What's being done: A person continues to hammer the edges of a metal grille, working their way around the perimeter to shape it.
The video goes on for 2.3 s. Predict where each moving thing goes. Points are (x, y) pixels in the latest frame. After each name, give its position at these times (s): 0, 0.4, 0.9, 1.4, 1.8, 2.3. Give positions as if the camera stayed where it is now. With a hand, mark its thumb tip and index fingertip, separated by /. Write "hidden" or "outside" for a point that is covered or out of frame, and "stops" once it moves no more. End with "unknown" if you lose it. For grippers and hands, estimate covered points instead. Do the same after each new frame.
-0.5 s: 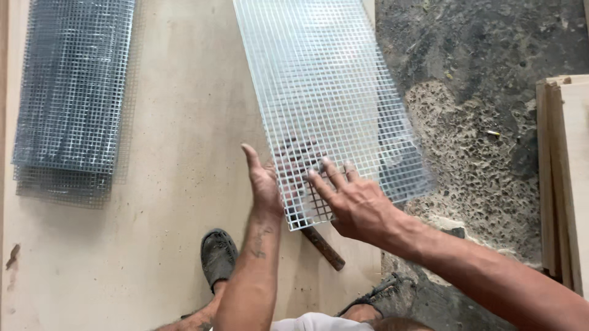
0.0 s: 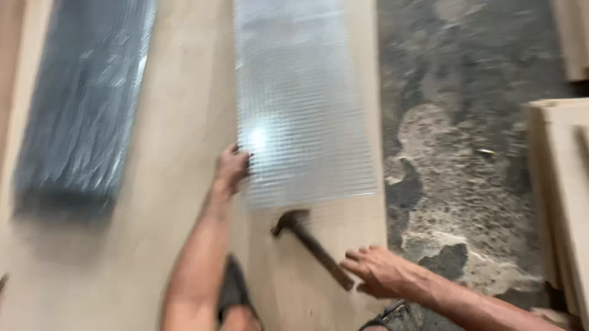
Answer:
metal wire grille panel: (302, 97) (274, 79) (273, 130) (284, 158) (286, 166) (284, 170)
claw hammer: (311, 244) (311, 244) (299, 245) (285, 229) (320, 203) (319, 203)
left hand: (254, 159)/(249, 153) (215, 196)/(209, 179) (232, 181)/(222, 169) (249, 183)/(237, 175) stops
right hand: (355, 290)/(347, 271) (375, 290)/(373, 275) (326, 302)/(331, 285) (301, 275)/(307, 274) (336, 241)/(343, 250) (337, 241)/(343, 252)

